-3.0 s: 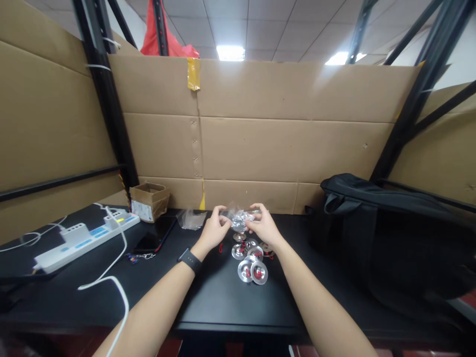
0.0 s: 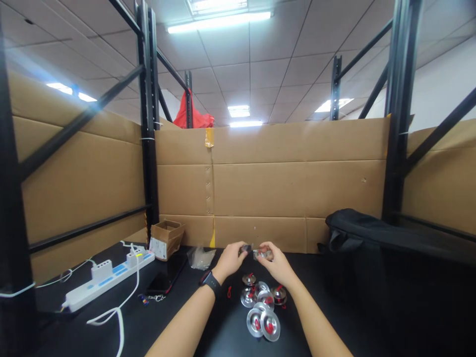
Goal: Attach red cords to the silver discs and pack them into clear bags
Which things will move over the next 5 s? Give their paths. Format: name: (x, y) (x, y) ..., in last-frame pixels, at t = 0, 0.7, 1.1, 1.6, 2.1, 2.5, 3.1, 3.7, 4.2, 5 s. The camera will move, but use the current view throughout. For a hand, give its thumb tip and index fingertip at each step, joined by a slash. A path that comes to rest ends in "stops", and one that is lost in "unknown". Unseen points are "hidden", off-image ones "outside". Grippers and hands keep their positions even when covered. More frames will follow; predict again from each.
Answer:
clear plastic bag: (257, 252) (249, 250) (254, 257) (258, 261) (259, 262) (257, 254) (250, 261) (244, 252) (250, 247) (255, 253)
left hand: (246, 253)/(249, 248) (254, 255)/(253, 249) (250, 257)/(247, 252) (254, 268)/(256, 261) (253, 263)/(255, 260) (251, 257)/(250, 249) (245, 251)/(240, 240) (226, 244)/(229, 233) (242, 252)/(248, 251) (241, 258)/(248, 243)
right hand: (259, 257)/(260, 248) (259, 250)/(258, 253) (263, 257)/(265, 242) (261, 263)/(264, 266) (262, 259)/(266, 262) (263, 248)/(266, 250) (254, 265)/(257, 246) (256, 258)/(255, 256) (260, 254)/(254, 250) (261, 254)/(269, 249)

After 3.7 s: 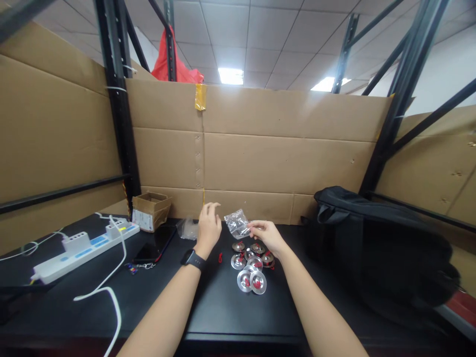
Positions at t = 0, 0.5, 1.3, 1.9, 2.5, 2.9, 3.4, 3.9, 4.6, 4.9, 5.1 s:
clear plastic bag: (237, 224) (244, 219) (248, 225) (245, 224) (250, 225) (251, 226) (249, 225) (246, 225) (248, 231) (251, 236) (254, 236)
left hand: (219, 217)/(223, 206) (236, 224)/(242, 223) (235, 229)/(243, 216) (230, 222)/(236, 223) (197, 230)/(198, 230) (208, 231)/(202, 229) (217, 220)/(214, 224) (244, 226)/(242, 221) (242, 231)/(240, 233) (237, 236)/(237, 230) (243, 237)/(243, 233)
right hand: (249, 229)/(247, 227) (253, 226)/(247, 222) (253, 226)/(261, 221) (253, 222)/(259, 218) (255, 225)/(257, 218) (262, 227)/(259, 224) unknown

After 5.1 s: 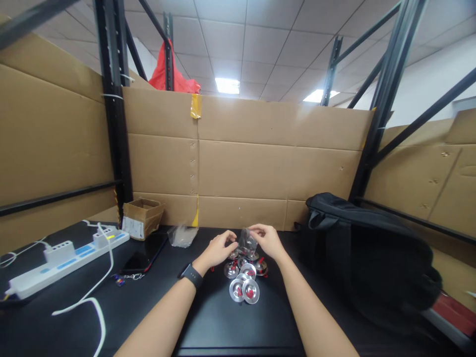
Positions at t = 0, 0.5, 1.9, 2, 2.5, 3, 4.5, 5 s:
clear plastic bag: (247, 243) (238, 239) (251, 232) (252, 232) (253, 232) (253, 237) (244, 240) (246, 230)
left hand: (236, 244)/(236, 240) (239, 237)/(232, 225) (185, 229)/(190, 227) (184, 233)/(186, 231) (182, 241)/(187, 235) (209, 230)/(216, 221) (231, 230)/(232, 241) (233, 234)/(232, 229)
right hand: (250, 233)/(248, 231) (248, 231)/(250, 218) (254, 228)/(260, 219) (257, 229)/(262, 221) (261, 238)/(255, 230) (257, 244)/(255, 239) (250, 232)/(247, 227) (258, 223)/(261, 217)

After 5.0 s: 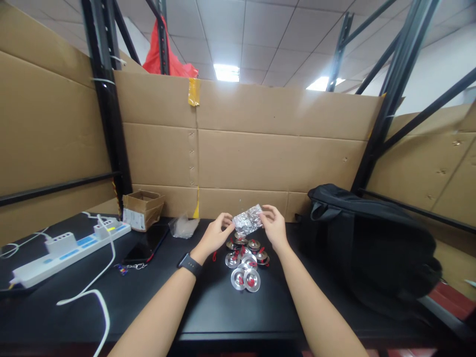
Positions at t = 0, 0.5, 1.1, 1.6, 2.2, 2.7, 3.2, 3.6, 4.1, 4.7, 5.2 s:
clear plastic bag: (248, 220) (236, 218) (240, 217) (202, 213) (184, 226) stops
silver disc: hidden hidden hidden (233, 244) (233, 243) (240, 231) (238, 229) (267, 234) hidden hidden hidden
silver disc: (233, 261) (233, 261) (233, 261) (233, 261) (233, 261) (233, 261) (233, 261) (233, 261) (237, 257) (244, 238) (242, 233)
red cord: hidden hidden hidden hidden hidden (239, 226) (235, 226) (216, 252) hidden hidden hidden
red cord: hidden hidden hidden hidden hidden hidden hidden (235, 258) (238, 249) (241, 236) (239, 231)
left hand: (235, 225)/(233, 219) (228, 220)/(224, 213) (224, 222)/(233, 210) (200, 215)/(202, 216) (221, 231)/(225, 230) (239, 230)/(239, 230) (234, 229)/(237, 231) (208, 248)/(211, 250) (236, 262)/(240, 260) (239, 239)/(242, 238) (236, 228)/(239, 226)
right hand: (260, 213)/(262, 208) (245, 224)/(251, 208) (245, 223)/(245, 211) (252, 219)/(256, 214) (235, 243)/(227, 236) (240, 227)/(238, 225) (236, 234)/(237, 224) (266, 238)/(264, 232) (265, 237)/(262, 231) (236, 247)/(237, 235) (238, 239)/(239, 230)

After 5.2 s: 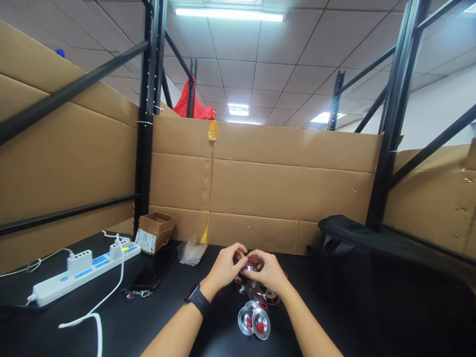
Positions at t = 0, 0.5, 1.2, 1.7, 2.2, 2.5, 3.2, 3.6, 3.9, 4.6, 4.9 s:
silver disc: (251, 265) (249, 261) (278, 268) hidden hidden hidden hidden hidden hidden hidden hidden
silver disc: (261, 323) (261, 323) (261, 323) (261, 323) (264, 327) (261, 299) (251, 257) (250, 261) (268, 254) (280, 269) hidden
silver disc: (246, 320) (246, 320) (246, 320) (246, 320) (246, 320) (246, 320) (246, 320) (246, 320) (246, 320) (253, 313) (250, 312)
red cord: (248, 262) (247, 261) (222, 283) hidden hidden hidden hidden hidden (223, 289) stops
red cord: (260, 325) (260, 325) (260, 325) (260, 325) (264, 325) (259, 293) (250, 259) (249, 258) (234, 257) hidden hidden
left hand: (244, 258)/(248, 256) (249, 262)/(250, 261) (218, 280)/(220, 277) (259, 318)/(261, 302) (263, 327)/(263, 319) (259, 295)/(263, 287) (251, 260)/(250, 258) (250, 256)/(249, 259) (236, 251)/(235, 256) (254, 324)/(259, 306) (259, 317)/(259, 314)
right hand: (246, 271)/(247, 260) (249, 257)/(251, 250) (277, 275)/(275, 267) (271, 269)/(270, 263) (268, 265)/(267, 260) (260, 261)/(257, 258) (252, 266)/(251, 252) (251, 259)/(248, 256) (262, 256)/(262, 252) (278, 274)/(276, 269) (273, 268)/(272, 261)

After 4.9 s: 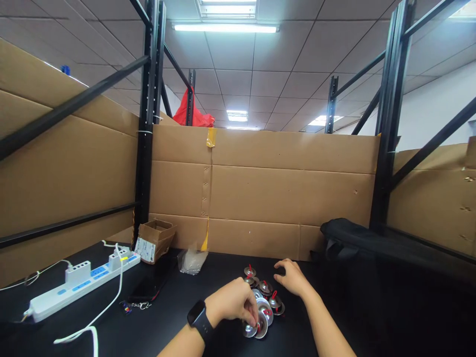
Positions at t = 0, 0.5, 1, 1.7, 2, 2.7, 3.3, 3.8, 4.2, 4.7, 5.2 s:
silver disc: (251, 325) (247, 281) (249, 265) (252, 275) (249, 279) (282, 279) hidden hidden hidden hidden (287, 282)
silver disc: hidden hidden hidden hidden hidden (246, 282) (242, 287) (242, 290) (238, 290) (243, 292) (248, 273)
red cord: (255, 323) (248, 274) (253, 263) (255, 271) (248, 273) (227, 299) hidden hidden hidden hidden hidden
red cord: hidden hidden hidden hidden hidden (240, 288) (241, 288) (241, 288) (239, 291) (240, 289) (247, 271)
left hand: (261, 330)/(262, 327) (250, 277)/(249, 274) (245, 259)/(247, 260) (250, 271)/(251, 270) (249, 271)/(251, 273) (218, 295)/(228, 294) (243, 305)/(251, 293) (243, 303)/(249, 295) (237, 293)/(242, 293) (238, 287)/(241, 287) (246, 268)/(243, 270)
right hand: (276, 276)/(274, 269) (244, 298)/(245, 287) (251, 275)/(250, 259) (248, 275)/(250, 263) (246, 279)/(250, 268) (281, 285)/(283, 275) (283, 280)/(283, 276) (283, 283)/(280, 273) (281, 284)/(278, 273) (273, 271)/(271, 264) (243, 280)/(240, 262)

